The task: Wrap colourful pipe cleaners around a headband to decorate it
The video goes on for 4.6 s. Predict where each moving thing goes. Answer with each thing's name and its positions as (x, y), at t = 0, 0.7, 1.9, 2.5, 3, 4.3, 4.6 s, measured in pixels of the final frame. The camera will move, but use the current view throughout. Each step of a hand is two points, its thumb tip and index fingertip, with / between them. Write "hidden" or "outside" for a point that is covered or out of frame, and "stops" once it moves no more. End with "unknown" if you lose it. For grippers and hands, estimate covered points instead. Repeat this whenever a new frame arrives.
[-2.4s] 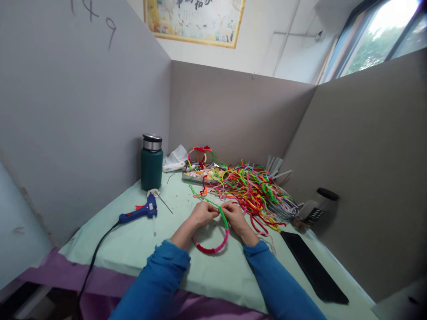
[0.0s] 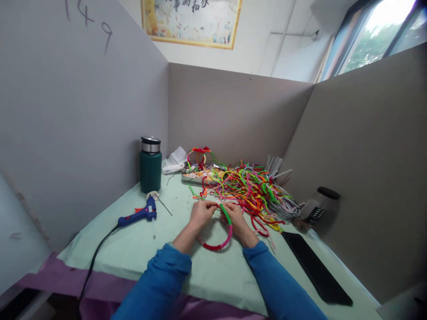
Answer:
headband wrapped in colourful pipe cleaners: (215, 228) (213, 227) (214, 231) (214, 231) (214, 231) (213, 217) (211, 218)
left hand: (216, 207)/(218, 205) (213, 206)/(216, 205) (220, 209)/(222, 209) (220, 208)/(221, 208) (218, 209)/(221, 209) (210, 196)/(208, 204) (209, 197)/(207, 201)

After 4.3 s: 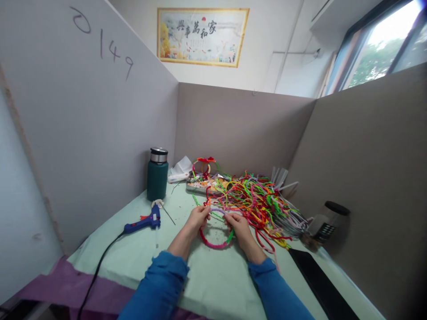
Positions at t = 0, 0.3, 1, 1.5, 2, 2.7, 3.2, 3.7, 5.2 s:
headband wrapped in colourful pipe cleaners: (216, 228) (214, 229) (214, 231) (216, 239) (216, 240) (216, 241) (214, 240) (221, 209) (220, 205)
left hand: (213, 206)/(211, 214) (212, 207)/(210, 211) (211, 212)/(209, 214) (216, 219)/(216, 220) (215, 219)/(216, 218) (216, 221)/(218, 221) (214, 219)/(215, 221) (219, 214)/(216, 217) (218, 221)/(218, 224)
right hand: (225, 215)/(225, 223) (223, 218)/(225, 225) (222, 219)/(222, 226) (219, 221)/(219, 223) (219, 220)/(220, 224) (219, 221)/(221, 225) (219, 220)/(220, 227) (234, 209)/(233, 213) (220, 217)/(222, 224)

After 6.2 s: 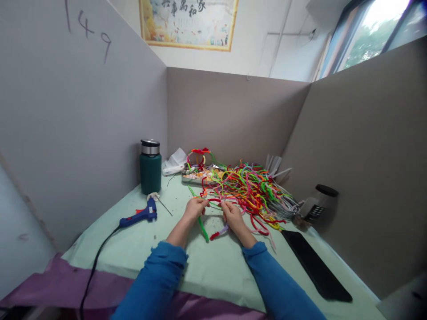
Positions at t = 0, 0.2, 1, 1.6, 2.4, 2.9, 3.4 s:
headband wrapped in colourful pipe cleaners: (213, 219) (210, 207) (209, 206) (208, 208) (214, 215) (211, 216) (212, 222)
pale pink pipe cleaner: hidden hidden (230, 221) (235, 224) hidden hidden (220, 200)
left hand: (208, 200)/(209, 207) (200, 193)/(202, 199) (198, 190)/(199, 197) (200, 191)/(201, 198) (209, 196)/(210, 202) (210, 198)/(210, 205) (208, 205)/(209, 211)
right hand: (222, 202)/(219, 209) (227, 199)/(220, 204) (228, 210)/(225, 211) (243, 204)/(243, 204) (235, 193)/(235, 190) (216, 200)/(218, 208) (207, 173)/(207, 177)

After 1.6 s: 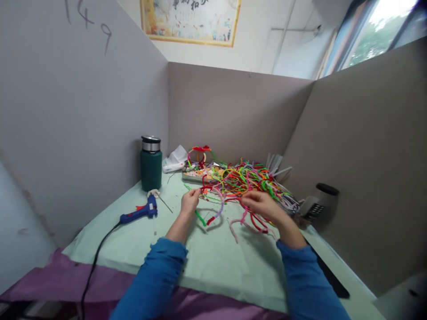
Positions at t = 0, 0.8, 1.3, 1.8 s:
headband wrapped in colourful pipe cleaners: (209, 206) (215, 213) (212, 214) (212, 220)
pale pink pipe cleaner: (236, 222) hidden hidden (221, 198)
left hand: (201, 189)/(202, 195) (210, 194)/(211, 200) (211, 196)/(211, 202) (209, 203)/(210, 209)
right hand: (244, 202)/(245, 203) (236, 191)/(236, 188) (217, 198)/(219, 206) (209, 171)/(209, 175)

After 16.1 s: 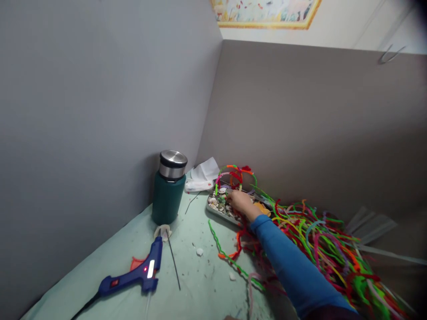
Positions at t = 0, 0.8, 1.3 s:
small white decoration: hidden (229, 196) (228, 268)
right hand: (231, 200)/(229, 202) (231, 199)/(230, 200) (231, 279)/(225, 277)

